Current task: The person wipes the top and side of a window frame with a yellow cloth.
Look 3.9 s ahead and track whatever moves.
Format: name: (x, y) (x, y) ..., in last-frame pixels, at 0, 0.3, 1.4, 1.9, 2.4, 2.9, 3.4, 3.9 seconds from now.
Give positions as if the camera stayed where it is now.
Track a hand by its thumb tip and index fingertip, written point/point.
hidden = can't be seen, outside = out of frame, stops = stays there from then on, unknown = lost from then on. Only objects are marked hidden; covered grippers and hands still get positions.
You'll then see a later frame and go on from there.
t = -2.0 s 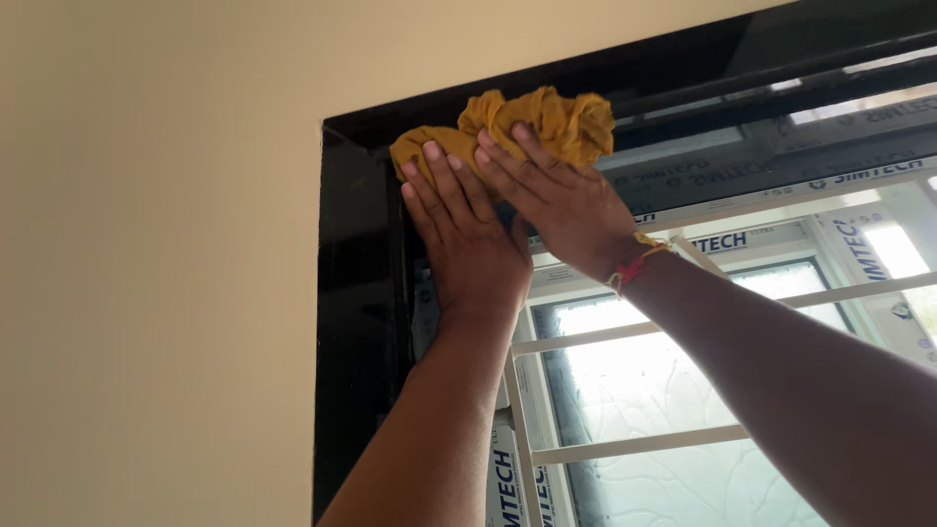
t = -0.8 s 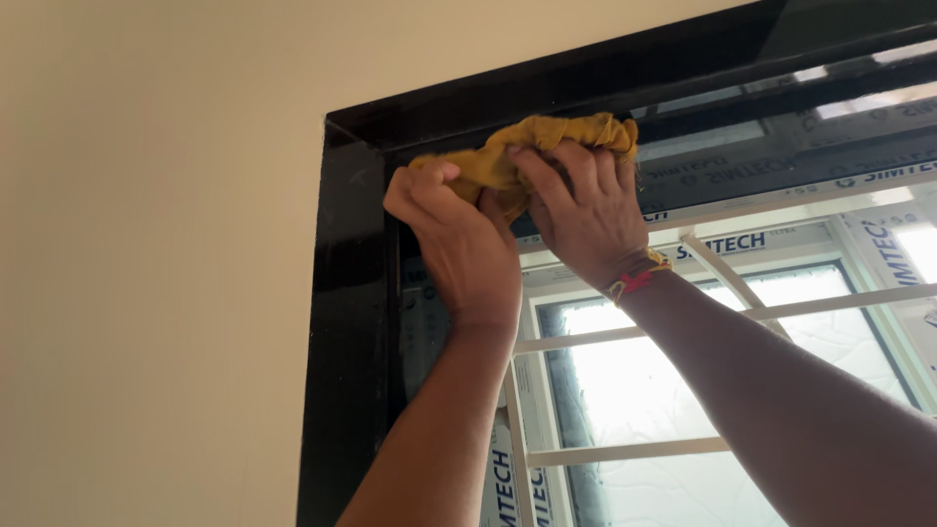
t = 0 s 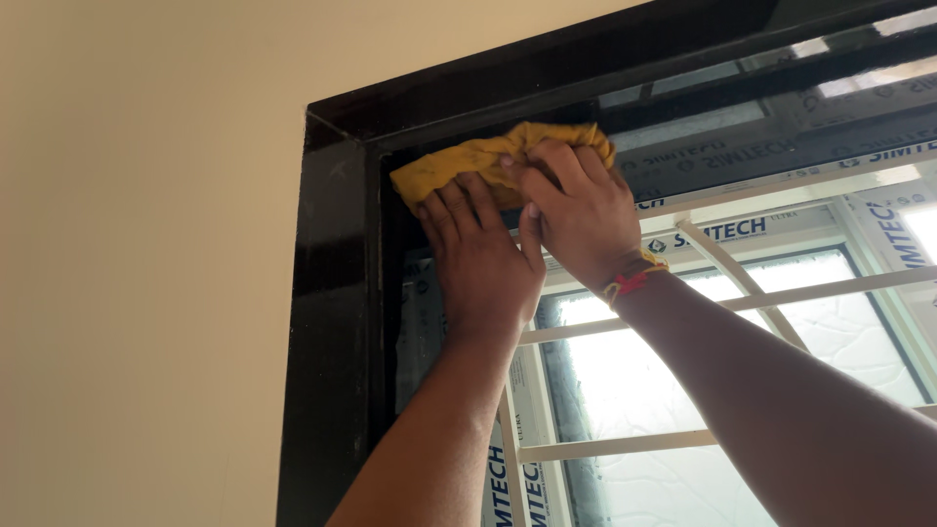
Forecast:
yellow cloth: (501, 158) (495, 191) (505, 208) (487, 171) (489, 146) (493, 199) (512, 211) (579, 155)
left hand: (532, 206)/(462, 174) (529, 219)/(475, 208) (488, 228)/(499, 237) (489, 218)/(442, 189) (511, 207)/(434, 159) (520, 226)/(482, 227) (496, 232)/(505, 235) (571, 232)/(556, 168)
right hand: (530, 193)/(511, 169) (527, 207)/(523, 202) (528, 227)/(532, 238) (511, 240)/(490, 187) (517, 245)/(482, 180) (533, 267)/(507, 225) (522, 243)/(521, 238) (578, 241)/(580, 183)

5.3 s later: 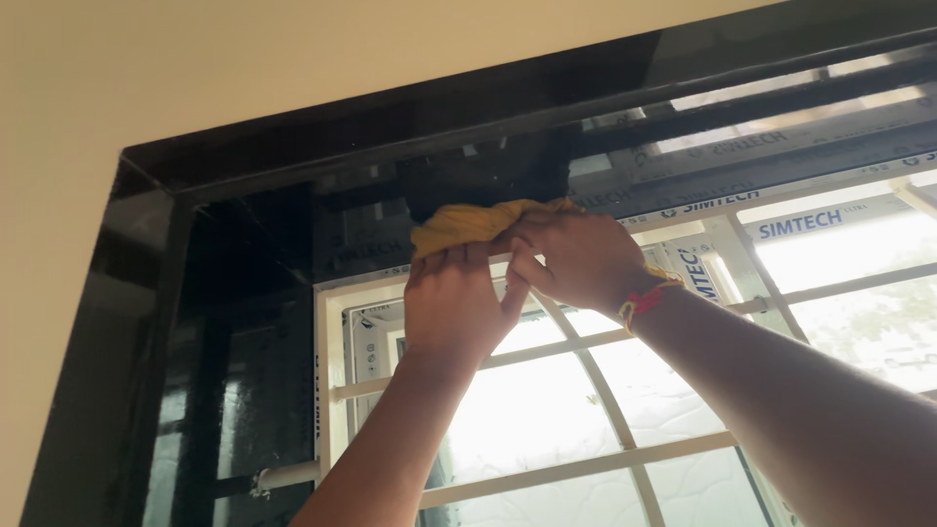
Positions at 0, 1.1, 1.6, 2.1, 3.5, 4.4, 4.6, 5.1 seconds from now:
yellow cloth: (486, 225) (496, 221) (508, 198) (537, 151) (581, 200) (630, 152) (620, 143) (615, 146)
left hand: (515, 267)/(483, 261) (470, 248)/(472, 257) (480, 248)/(477, 222) (506, 250)/(493, 180) (560, 230)/(549, 259) (580, 231)/(580, 172) (575, 230)/(569, 159) (580, 217)/(550, 163)
right hand: (517, 247)/(518, 244) (524, 241)/(523, 253) (515, 249)/(522, 208) (526, 226)/(544, 159) (602, 199)/(606, 208) (611, 184)/(666, 139) (607, 173)/(672, 119) (645, 171)/(653, 138)

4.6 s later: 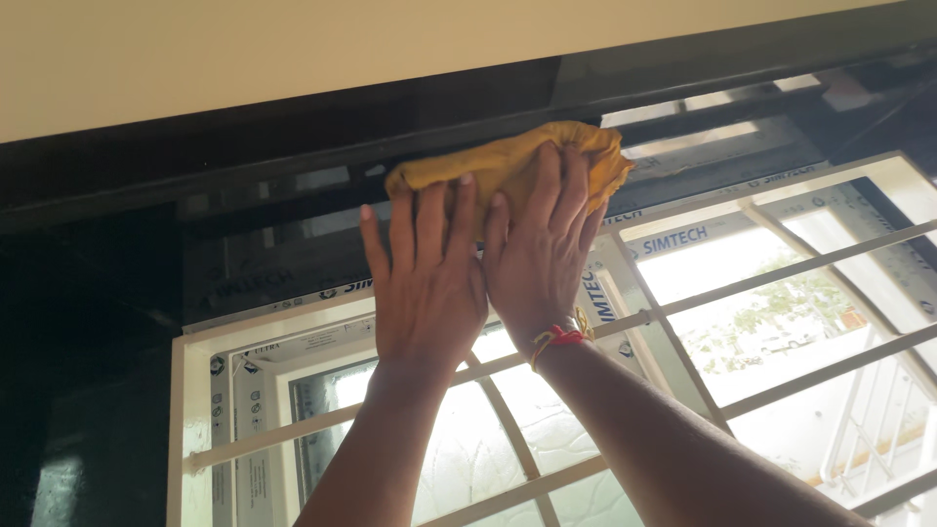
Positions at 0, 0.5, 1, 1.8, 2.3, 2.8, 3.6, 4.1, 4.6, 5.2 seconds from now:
yellow cloth: (509, 167) (506, 170) (512, 200) (522, 275) (525, 254) (530, 219) (578, 182) (616, 117) (606, 168) (611, 198)
left hand: (473, 254)/(461, 182) (477, 240)/(444, 186) (490, 262)/(479, 212) (514, 238)/(486, 244) (495, 244)/(497, 246) (510, 240)/(499, 246) (538, 256)/(535, 183) (616, 201)/(567, 131) (621, 205)/(576, 186) (583, 228)/(568, 258)
right hand: (500, 197)/(554, 145) (537, 194)/(540, 162) (543, 205)/(553, 219) (510, 234)/(486, 239) (540, 220)/(550, 233) (564, 232)/(565, 241) (623, 221)/(619, 158) (661, 157)/(678, 87) (667, 188)/(652, 161) (650, 209)/(649, 213)

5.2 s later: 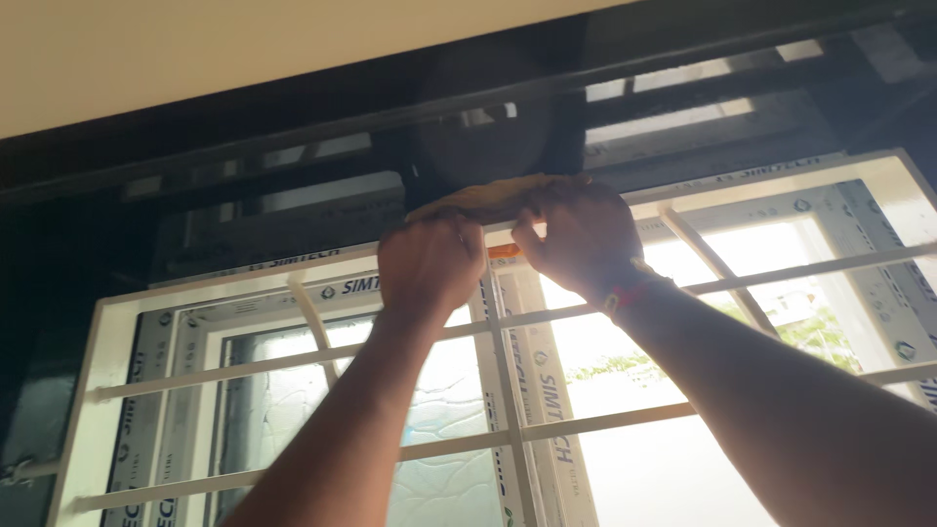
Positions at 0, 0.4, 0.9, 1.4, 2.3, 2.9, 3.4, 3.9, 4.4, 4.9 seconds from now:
yellow cloth: (495, 199) (517, 256) (540, 251) (512, 199) (564, 99) (563, 173) (602, 239) (597, 238) (598, 235) (570, 183)
left hand: (461, 228)/(455, 256) (484, 220)/(478, 209) (478, 222)/(480, 224) (470, 213)/(471, 228) (597, 174)/(532, 108) (579, 228)/(545, 195) (582, 186)/(580, 188) (572, 195)/(573, 199) (563, 194)/(568, 194) (562, 218)/(569, 220)
right hand: (526, 214)/(539, 216) (516, 212)/(521, 217) (517, 208)/(511, 211) (539, 214)/(543, 212) (606, 183)/(616, 86) (605, 223)/(605, 166) (581, 186)/(572, 183) (566, 176)/(570, 167) (605, 187)/(606, 186) (614, 201)/(609, 199)

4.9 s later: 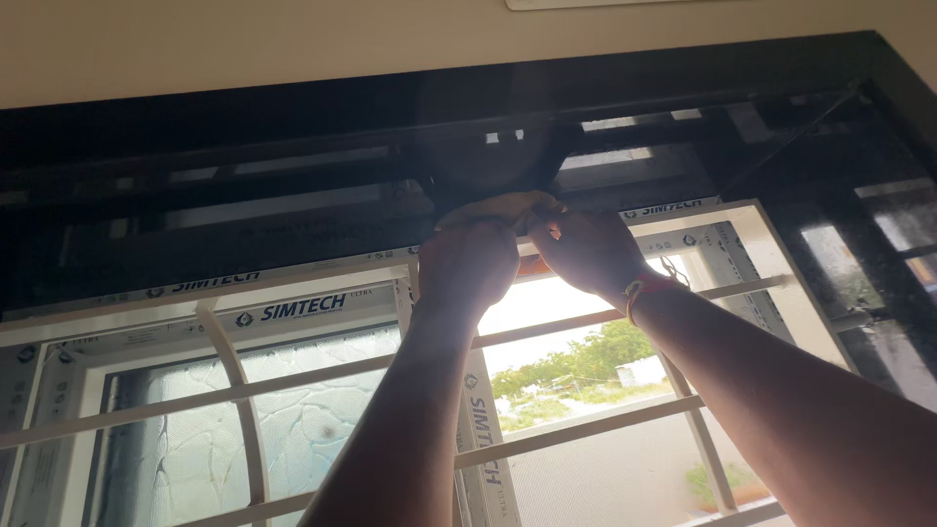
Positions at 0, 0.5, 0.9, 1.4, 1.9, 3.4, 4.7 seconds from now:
yellow cloth: (501, 212) (509, 206) (523, 200) (561, 143) (567, 179) (568, 217) (651, 156)
left hand: (493, 246)/(499, 247) (499, 258)/(493, 264) (521, 257)/(498, 203) (567, 231)/(532, 156) (583, 238)/(541, 195) (543, 229)/(541, 237) (666, 234)/(636, 177)
right hand: (539, 231)/(536, 228) (536, 235)/(537, 224) (532, 255)/(563, 177) (582, 205)/(613, 128) (614, 201)/(608, 176) (590, 220)/(584, 228) (679, 199)/(693, 153)

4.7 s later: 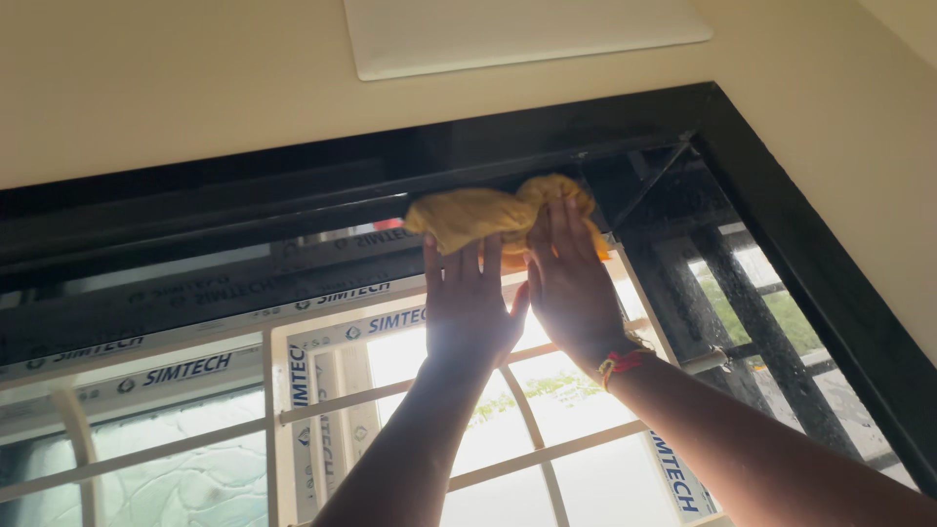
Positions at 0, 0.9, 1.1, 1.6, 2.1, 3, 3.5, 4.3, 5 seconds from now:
yellow cloth: (501, 214) (513, 243) (531, 252) (534, 259) (526, 235) (541, 216) (610, 179) (590, 215) (593, 264)
left hand: (524, 287)/(492, 234) (543, 259)/(539, 259) (534, 248)/(530, 258) (516, 250)/(518, 256) (526, 263)/(516, 262) (551, 290)/(535, 226) (618, 258)/(594, 197) (617, 276)/(582, 235) (600, 230)/(596, 229)
right hand: (529, 254)/(537, 211) (529, 256)/(543, 248) (542, 243)/(541, 246) (532, 254)/(539, 253) (554, 253)/(553, 254) (555, 257)/(567, 234) (620, 214)/(644, 158) (619, 268)/(630, 251) (643, 257)/(638, 256)

